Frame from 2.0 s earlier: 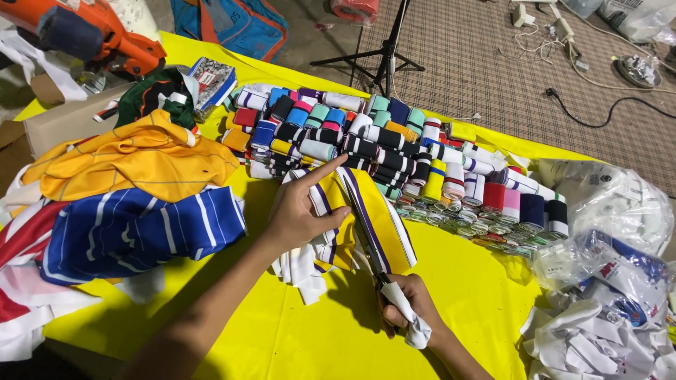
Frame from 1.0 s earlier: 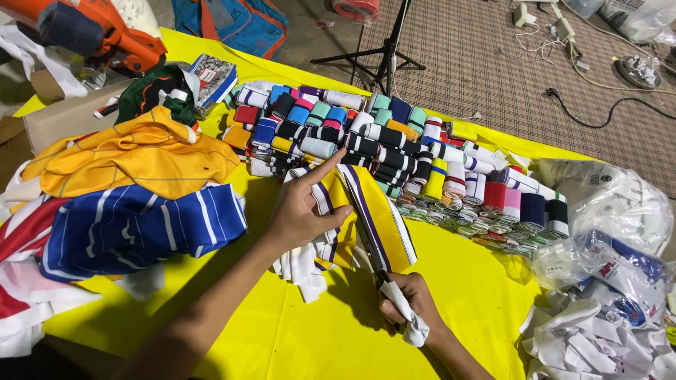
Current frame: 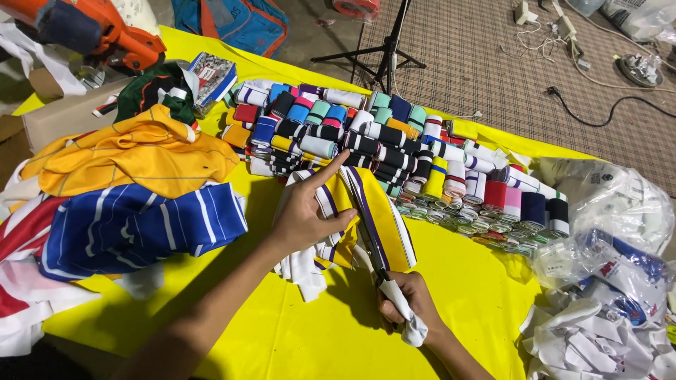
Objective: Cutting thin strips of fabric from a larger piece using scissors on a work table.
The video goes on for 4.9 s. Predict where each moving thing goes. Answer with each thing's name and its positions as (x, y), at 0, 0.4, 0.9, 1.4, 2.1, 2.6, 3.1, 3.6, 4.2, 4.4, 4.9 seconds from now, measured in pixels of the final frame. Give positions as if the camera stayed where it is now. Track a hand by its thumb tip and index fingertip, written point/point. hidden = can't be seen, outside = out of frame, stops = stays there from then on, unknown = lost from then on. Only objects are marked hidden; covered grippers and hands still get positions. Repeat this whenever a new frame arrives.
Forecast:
left hand: (355, 216)/(348, 155) (355, 215)/(349, 154) (356, 215)/(350, 154) (355, 215)/(349, 152) (350, 197)/(349, 160) (349, 204)/(351, 158) (351, 208)/(350, 158) (352, 211)/(349, 157) stops
right hand: (379, 304)/(386, 310) (385, 308)/(384, 310) (384, 306)/(384, 309) (378, 297)/(388, 306) (377, 291)/(393, 309) (383, 306)/(381, 310) (383, 307)/(382, 311) (383, 308)/(382, 309) (380, 304)/(384, 309) stops

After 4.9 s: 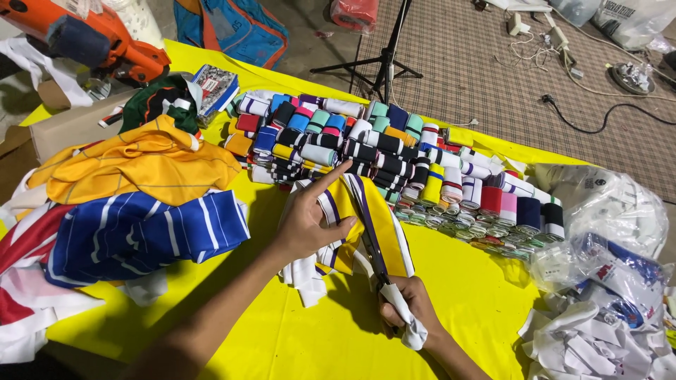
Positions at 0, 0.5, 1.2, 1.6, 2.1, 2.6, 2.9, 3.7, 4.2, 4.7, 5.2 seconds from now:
large scissors with cloth-wrapped handle: (379, 267) (379, 265) (380, 265) (379, 264) (377, 263) (366, 259) (370, 259) (368, 268) stops
left hand: (353, 221)/(349, 163) (355, 223)/(350, 163) (349, 206)/(346, 161) (350, 212)/(351, 165) (347, 211)/(345, 162) (342, 208)/(334, 158) (342, 210)/(336, 159) (338, 206)/(337, 164) (342, 217)/(340, 167) (343, 216)/(336, 164) (343, 219)/(335, 166)
right hand: (378, 304)/(386, 314) (378, 304)/(386, 311) (374, 296)/(395, 314) (388, 308)/(381, 311) (369, 298)/(390, 311) (370, 296)/(381, 309) (376, 295)/(370, 310) (377, 303)/(372, 315) (378, 306)/(371, 316) (374, 305)/(373, 315) (363, 300)/(378, 317)

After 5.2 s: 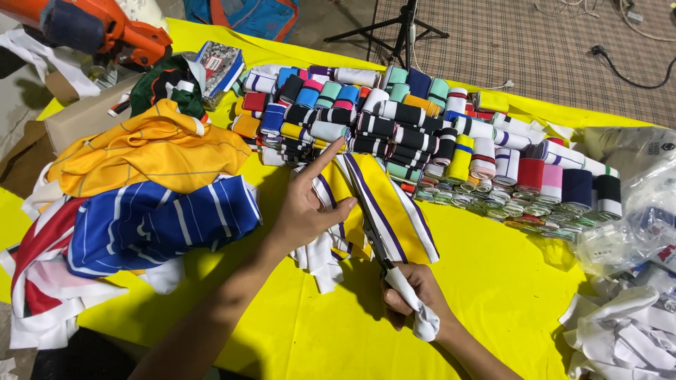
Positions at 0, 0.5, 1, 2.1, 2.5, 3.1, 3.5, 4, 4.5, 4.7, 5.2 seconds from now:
large scissors with cloth-wrapped handle: (383, 258) (383, 257) (386, 258) (383, 257) (382, 257) (386, 267) (389, 271) (390, 270) (389, 270) (389, 269) (394, 266)
left hand: (356, 202)/(344, 143) (353, 203)/(345, 142) (351, 203)/(343, 139) (354, 206)/(344, 141) (354, 206)/(343, 140) (354, 209)/(344, 146) (362, 216)/(354, 151) (363, 219)/(353, 151) (363, 218)/(355, 151) (363, 217)/(353, 149) (359, 204)/(355, 158)
right hand: (380, 289)/(397, 305) (385, 293)/(396, 302) (397, 297)/(391, 305) (377, 288)/(399, 306) (378, 292)/(398, 308) (393, 313)/(398, 314) (395, 320)/(401, 321) (392, 316)/(402, 320) (383, 309)/(404, 323) (382, 307)/(408, 322) (388, 302)/(412, 319)

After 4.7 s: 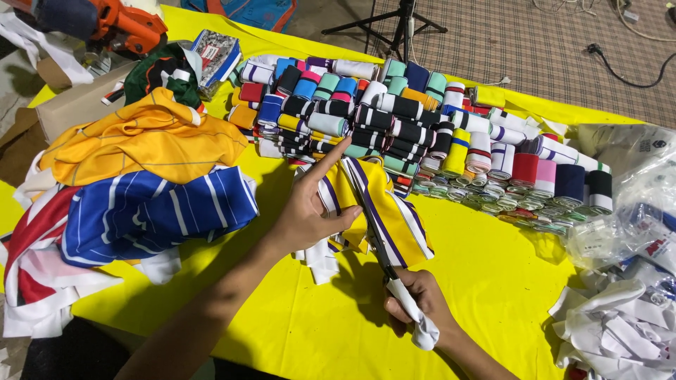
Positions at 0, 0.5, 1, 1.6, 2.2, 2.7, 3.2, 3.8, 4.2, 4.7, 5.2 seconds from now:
left hand: (360, 208)/(351, 141) (356, 195)/(353, 150) (360, 208)/(354, 147) (360, 207)/(351, 145) (362, 209)/(353, 146) (361, 212)/(351, 145) (364, 213)/(351, 143) (366, 216)/(351, 143) (366, 216)/(351, 142) (348, 189)/(348, 151) (352, 205)/(351, 149)
right hand: (377, 298)/(402, 312) (383, 293)/(406, 309) (398, 305)/(396, 309) (384, 297)/(400, 309) (394, 302)/(395, 307) (393, 304)/(393, 307) (397, 305)/(389, 306) (390, 301)/(396, 306) (385, 297)/(396, 306) (384, 300)/(395, 308) (396, 311)/(391, 307)

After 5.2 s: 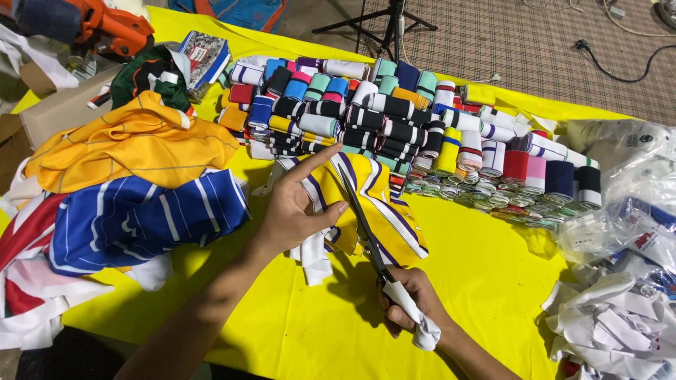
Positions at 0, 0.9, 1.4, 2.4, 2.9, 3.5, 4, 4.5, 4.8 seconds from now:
left hand: (345, 207)/(342, 151) (349, 206)/(340, 144) (352, 211)/(343, 147) (353, 212)/(342, 145) (353, 212)/(342, 144) (354, 215)/(343, 144) (339, 194)/(326, 136) (347, 208)/(341, 146) (348, 209)/(340, 143)
right hand: (390, 312)/(385, 308) (376, 303)/(390, 310) (385, 308)/(390, 307) (379, 303)/(388, 308) (373, 299)/(392, 309) (373, 298)/(390, 308) (374, 299)/(392, 306) (386, 307)/(389, 309) (381, 302)/(391, 308)

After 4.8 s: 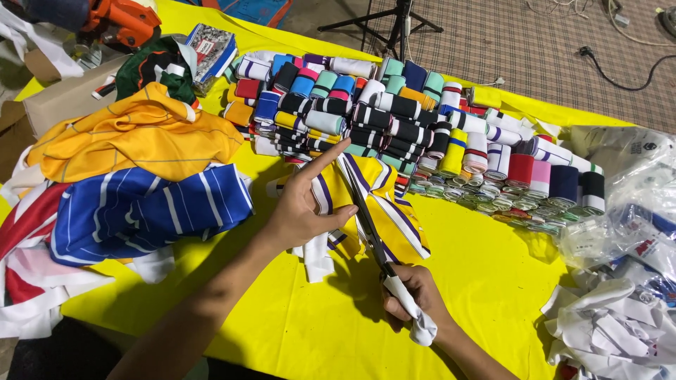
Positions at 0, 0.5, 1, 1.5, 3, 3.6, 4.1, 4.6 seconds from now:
large scissors with cloth-wrapped handle: (381, 259) (381, 258) (402, 249) (423, 233) (396, 245) (381, 257) stops
yellow fabric with purple and white stripes: (357, 201) (355, 200) (353, 201) (363, 216) (353, 202) (339, 189) (350, 192) (357, 196)
left hand: (354, 207)/(348, 141) (350, 199)/(339, 132) (336, 172)/(330, 138) (362, 204)/(349, 157) (350, 194)/(353, 179) (319, 167)/(314, 132) (341, 194)/(334, 140) (354, 210)/(349, 145)
right hand: (384, 301)/(393, 307) (375, 295)/(398, 307) (399, 302)/(389, 284) (389, 267)/(404, 272) (375, 275)/(381, 276) (379, 301)/(399, 305) (406, 308)/(390, 304) (399, 309)/(386, 302)

